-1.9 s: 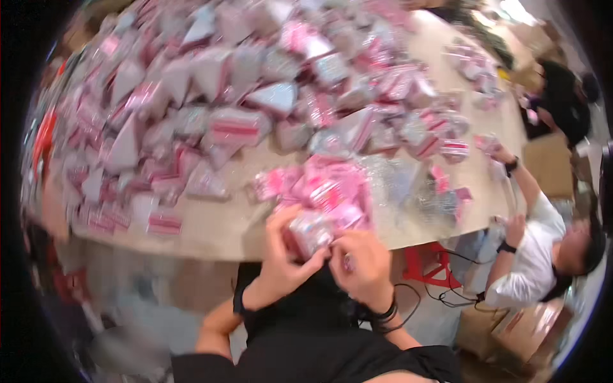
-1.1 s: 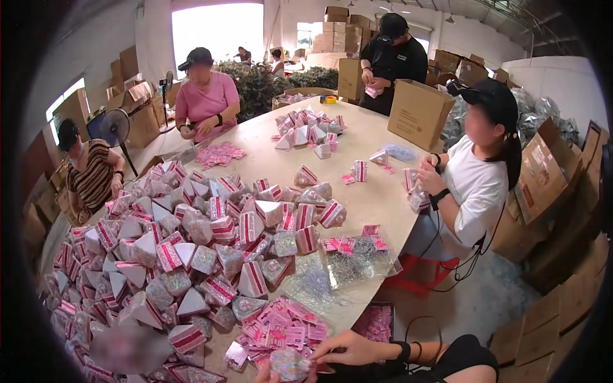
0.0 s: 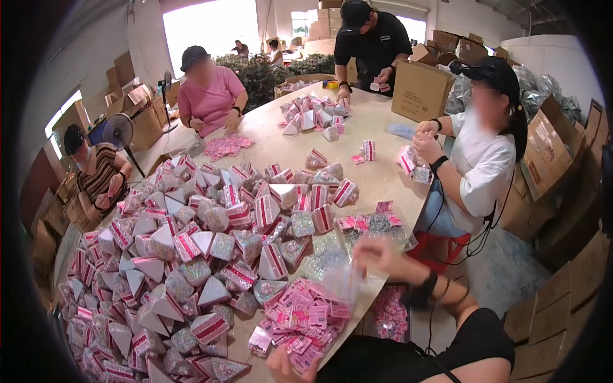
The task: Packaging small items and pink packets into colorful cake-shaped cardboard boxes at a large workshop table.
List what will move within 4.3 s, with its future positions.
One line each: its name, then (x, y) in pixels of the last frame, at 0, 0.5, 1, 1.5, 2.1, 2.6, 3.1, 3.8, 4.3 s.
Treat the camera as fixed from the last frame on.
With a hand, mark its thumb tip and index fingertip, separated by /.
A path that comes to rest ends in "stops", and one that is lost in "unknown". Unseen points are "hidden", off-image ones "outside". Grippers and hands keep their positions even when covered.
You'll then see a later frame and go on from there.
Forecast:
pink paper tag: hidden hidden hidden hidden hidden hidden (304, 361) (294, 353) (284, 362)
left hand: (309, 358)/(285, 350) (302, 359)/(284, 350) (295, 356)/(287, 349) (298, 353)/(285, 349) (293, 341)/(286, 337) (317, 335)/(299, 328) (311, 345)/(305, 349) (295, 341)/(292, 345) (283, 348)/(282, 351)
right hand: (358, 261)/(355, 261) (356, 271)/(357, 266) (320, 332)/(311, 321) (304, 329)/(293, 315) (300, 296)/(304, 289) (315, 302)/(335, 304) (331, 326)/(329, 320) (373, 309)/(355, 297) (367, 307)/(355, 301)

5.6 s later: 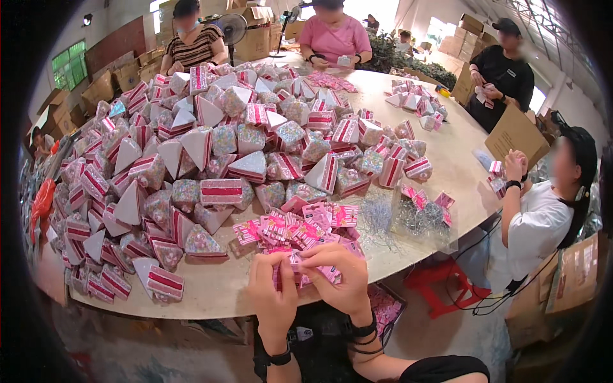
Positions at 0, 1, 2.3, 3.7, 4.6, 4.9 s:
pink paper tag: (290, 268) (317, 262) hidden hidden (382, 276) (406, 296)
thin silver string: (299, 257) (326, 239) (302, 257) (330, 322) (379, 255) (406, 278)
left hand: (284, 260)/(283, 259) (323, 280)/(317, 261) (298, 261)/(297, 267) (323, 319)/(323, 317) (354, 236)/(331, 220) (329, 191)/(326, 169)
right hand: (304, 267)/(308, 259) (328, 239)/(335, 233) (305, 260)/(308, 235) (333, 326)/(336, 318) (378, 255)/(377, 253) (412, 273)/(410, 275)

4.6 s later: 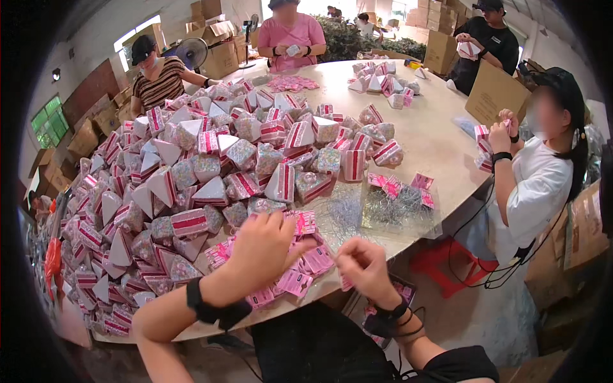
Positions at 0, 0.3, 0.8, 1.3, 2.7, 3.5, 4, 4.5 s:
glittery cake-slice ornament: (281, 183) (278, 184) (225, 175) (252, 331) (234, 327) (232, 329) (257, 340) (300, 357)
pink paper tag: (346, 281) (379, 296) (387, 279) (280, 340) (302, 326) (300, 328) hidden hidden
thin silver string: (339, 260) (376, 277) (387, 259) (279, 326) (272, 329) (271, 331) hidden hidden
left hand: (307, 246)/(283, 234) (288, 202)/(281, 181) (207, 186)/(189, 146) (239, 340)/(204, 306) (249, 348)/(197, 340) (246, 350)/(201, 344) (278, 362)/(237, 355) (293, 372)/(293, 361)
right hand: (338, 260)/(337, 258) (382, 271)/(380, 274) (401, 254)/(401, 260) (279, 327)/(282, 324) (276, 324)/(283, 326) (273, 327)/(279, 327) (295, 346)/(292, 339) (324, 363)/(322, 358)

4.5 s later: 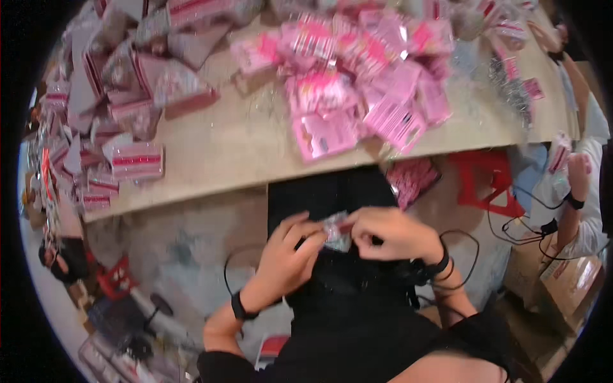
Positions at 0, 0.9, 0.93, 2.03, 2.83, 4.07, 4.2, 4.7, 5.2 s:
glittery cake-slice ornament: (335, 232) (338, 232) (339, 231) (341, 229) (335, 232) (349, 229) (346, 227) (342, 219) (438, 206)
pink paper tag: hidden hidden hidden hidden hidden (373, 234) (367, 233) (364, 224) hidden
left hand: (318, 247)/(324, 234) (333, 247)/(334, 240) (333, 247)/(334, 239) (334, 246)/(335, 237) (339, 254)/(335, 232) (351, 241)/(347, 223) (348, 235)/(346, 218) (341, 227)/(342, 212) (336, 197)/(334, 192)
right hand: (361, 247)/(363, 241) (362, 249)/(367, 239) (362, 248)/(367, 239) (359, 244)/(361, 237) (355, 239)/(354, 236) (366, 227)/(364, 223) (355, 223)/(358, 218) (349, 213)/(357, 212) (474, 188)/(473, 184)

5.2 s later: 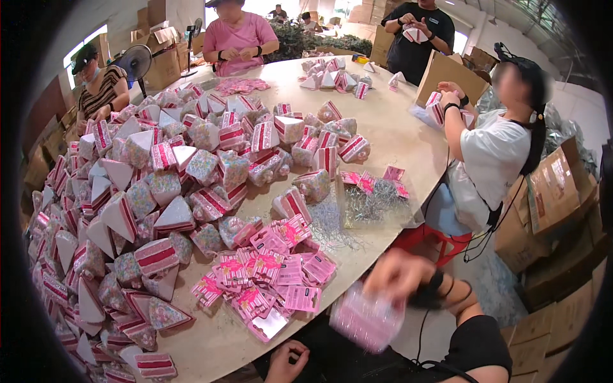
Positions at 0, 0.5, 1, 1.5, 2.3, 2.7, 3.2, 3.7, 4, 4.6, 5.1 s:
thin silver string: hidden hidden hidden hidden hidden (379, 210) (401, 198) (395, 210) (354, 237) (288, 307) (273, 270)
left hand: (306, 352)/(302, 350) (313, 358)/(306, 353) (305, 356)/(303, 356) (299, 359)/(299, 356) (294, 353)/(300, 353) (293, 352)/(299, 354) (293, 352)/(299, 353) (300, 354)/(306, 353) (325, 371)/(335, 367) (284, 308)/(275, 307) (211, 300)/(192, 293)
right hand: (381, 291)/(382, 287) (376, 236)/(365, 230) (335, 283)/(328, 278) (359, 240)/(354, 234) (373, 224)/(373, 216) (386, 220)/(379, 208) (401, 218)/(407, 186) (393, 215)/(397, 204) (360, 226)/(368, 210) (291, 306)/(288, 279) (285, 274)/(279, 267)

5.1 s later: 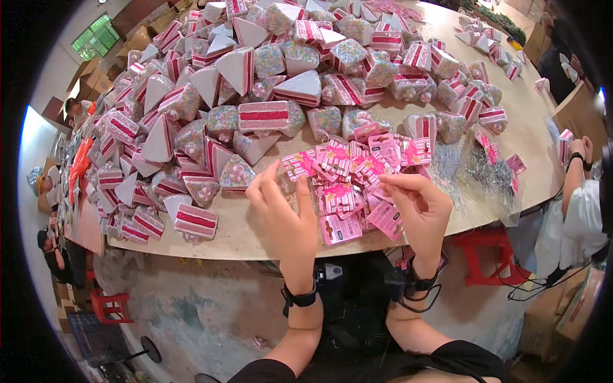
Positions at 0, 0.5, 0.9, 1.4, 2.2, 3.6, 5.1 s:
pink paper tag: (299, 165) (292, 165) (331, 194) (354, 202) (344, 229) (379, 217) hidden
thin silver string: (380, 179) (367, 183) (360, 185) (373, 191) (351, 219) (359, 201) hidden
left hand: (298, 179)/(283, 164) (286, 186)/(276, 175) (311, 200)/(309, 182) (336, 230)/(356, 214) (349, 239)/(348, 205) (291, 189)/(280, 185) (334, 272)/(337, 276)
right hand: (389, 189)/(388, 178) (369, 191)/(373, 179) (362, 194)/(362, 182) (386, 190)/(381, 187) (358, 227)/(352, 216) (365, 207)/(365, 202) (346, 286)/(350, 273)

